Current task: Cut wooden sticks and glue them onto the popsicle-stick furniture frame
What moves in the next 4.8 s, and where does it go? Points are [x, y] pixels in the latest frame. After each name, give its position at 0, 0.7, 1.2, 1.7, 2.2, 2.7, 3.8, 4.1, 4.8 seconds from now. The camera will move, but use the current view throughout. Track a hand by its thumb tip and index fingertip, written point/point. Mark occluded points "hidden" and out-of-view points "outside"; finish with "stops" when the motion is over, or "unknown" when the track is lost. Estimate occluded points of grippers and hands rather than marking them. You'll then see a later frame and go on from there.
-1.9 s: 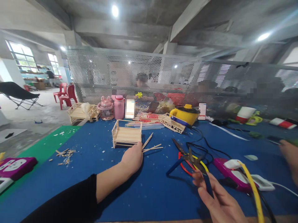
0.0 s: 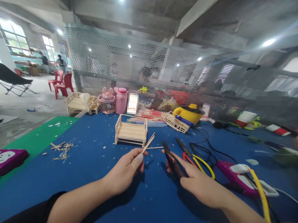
blue-handled cutting pliers: [171, 160] [167, 164] [164, 163] [162, 161] [158, 156] [159, 172] [167, 174] [165, 172] [160, 164]
thin wooden stick: [141, 155] [147, 161] [145, 162] [143, 162] [136, 169] [137, 160] [143, 168] [144, 173] [136, 183]
left hand: [145, 154]/[148, 155] [149, 161]/[153, 164] [149, 161]/[153, 167] [147, 160]/[151, 163] [144, 160]/[148, 164] [142, 157]/[140, 169] [149, 164]/[154, 168] [153, 168]/[157, 172] [150, 165]/[152, 169]
right hand: [181, 185]/[160, 154] [178, 182]/[160, 155] [174, 183]/[161, 173] [170, 177]/[158, 162] [169, 171]/[162, 156] [179, 195]/[155, 187] [174, 193]/[158, 168] [172, 191]/[157, 171] [172, 178]/[163, 154]

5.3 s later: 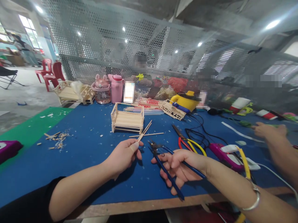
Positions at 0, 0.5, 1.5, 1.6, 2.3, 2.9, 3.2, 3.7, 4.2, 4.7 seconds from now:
blue-handled cutting pliers: [158, 151] [159, 150] [165, 154] [165, 153] [163, 153] [153, 140] [154, 146] [156, 152] [170, 150] [162, 149]
thin wooden stick: [131, 151] [137, 144] [148, 148] [148, 149] [150, 149] [143, 144] [144, 142] [138, 134] [144, 139] [148, 144]
left hand: [140, 142]/[144, 145] [147, 142]/[143, 146] [152, 146]/[156, 148] [153, 147]/[157, 149] [153, 149]/[158, 150] [148, 140]/[150, 145] [147, 141]/[150, 150] [140, 135]/[141, 143] [148, 142]/[149, 145] [152, 145]/[155, 151]
right hand: [174, 167]/[155, 163] [179, 166]/[155, 162] [176, 171]/[161, 148] [175, 170]/[160, 147] [174, 169]/[157, 146] [168, 153]/[158, 135] [163, 166]/[149, 152] [174, 170]/[151, 164] [182, 174]/[162, 150] [177, 169]/[160, 144]

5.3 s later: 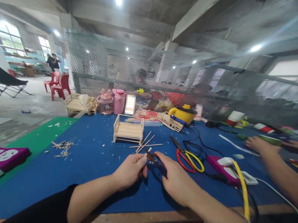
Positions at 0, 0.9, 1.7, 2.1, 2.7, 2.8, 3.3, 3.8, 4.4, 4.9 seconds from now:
blue-handled cutting pliers: [155, 161] [157, 155] [156, 163] [158, 160] [151, 152] [151, 154] [151, 150] [154, 162] [159, 165] [181, 146]
thin wooden stick: [147, 154] [139, 150] [148, 154] [147, 151] [147, 147] [146, 148] [145, 145] [136, 140] [142, 148] [141, 146]
left hand: [150, 155]/[150, 167] [140, 153]/[144, 155] [150, 155]/[146, 171] [151, 154]/[152, 161] [149, 148]/[148, 160] [149, 148]/[147, 161] [146, 146]/[145, 160] [138, 141]/[138, 148] [150, 152]/[147, 149] [144, 153]/[144, 155]
right hand: [165, 174]/[153, 151] [169, 173]/[148, 161] [167, 178]/[151, 155] [167, 178]/[150, 152] [162, 164]/[149, 144] [160, 165]/[150, 145] [159, 160]/[153, 141] [167, 180]/[148, 173] [173, 179]/[151, 174] [191, 162]/[167, 144]

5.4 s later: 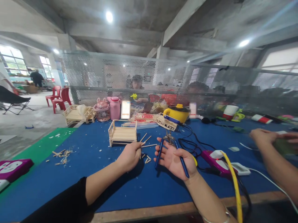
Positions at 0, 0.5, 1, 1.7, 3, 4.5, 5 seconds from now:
blue-handled cutting pliers: [169, 142] [156, 148] [151, 153] [150, 156] [144, 155] [151, 157] [148, 156]
thin wooden stick: [142, 144] [137, 142] [141, 146] [141, 148] [136, 147] [140, 147] [140, 149]
left hand: [141, 149]/[146, 149] [139, 144]/[142, 147] [141, 148]/[142, 158] [143, 149]/[145, 158] [137, 148]/[141, 153] [143, 150]/[145, 155] [141, 150]/[142, 159]
right hand: [174, 152]/[159, 138] [161, 164]/[152, 142] [159, 167]/[146, 148] [158, 169]/[144, 151] [148, 169]/[138, 159] [159, 169]/[146, 151] [154, 168]/[142, 152]

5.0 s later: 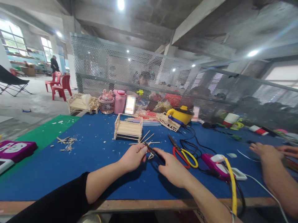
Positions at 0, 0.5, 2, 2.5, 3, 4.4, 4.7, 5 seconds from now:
blue-handled cutting pliers: [154, 153] [149, 150] [152, 149] [160, 148] [160, 151] [156, 155] stops
thin wooden stick: [147, 146] [144, 142] [141, 135] [140, 139] [148, 143] [147, 148] [149, 147] [149, 146]
left hand: [149, 147]/[149, 155] [147, 145]/[146, 153] [143, 137]/[138, 148] [142, 141]/[144, 144] [153, 147]/[152, 149] [151, 151]/[149, 157] [149, 148]/[146, 160] [149, 147]/[149, 159]
right hand: [160, 165]/[148, 148] [155, 163]/[153, 143] [158, 167]/[144, 156] [169, 167]/[148, 153] [168, 169]/[160, 146] [163, 169]/[150, 149] stops

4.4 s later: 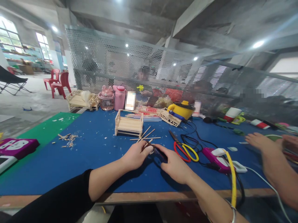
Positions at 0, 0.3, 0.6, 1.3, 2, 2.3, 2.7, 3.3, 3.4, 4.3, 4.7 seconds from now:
blue-handled cutting pliers: [157, 150] [158, 151] [157, 150] [158, 154] [157, 153] [155, 152] [154, 146] [161, 149] [159, 151] [161, 126] [155, 126]
left hand: [152, 146]/[150, 152] [150, 143]/[148, 155] [151, 143]/[150, 154] [152, 143]/[150, 156] [152, 141]/[146, 157] [153, 142]/[146, 156] [151, 138]/[146, 152] [152, 145]/[155, 148] [153, 148]/[155, 146] [143, 138]/[144, 138] [139, 139]/[138, 139]
right hand: [164, 163]/[151, 145] [166, 165]/[150, 145] [165, 164]/[149, 145] [166, 165]/[151, 146] [164, 165]/[151, 145] [162, 163]/[155, 144] [160, 159]/[154, 140] [173, 167]/[155, 157] [171, 166]/[154, 158] [158, 130]/[161, 129] [155, 128]/[151, 124]

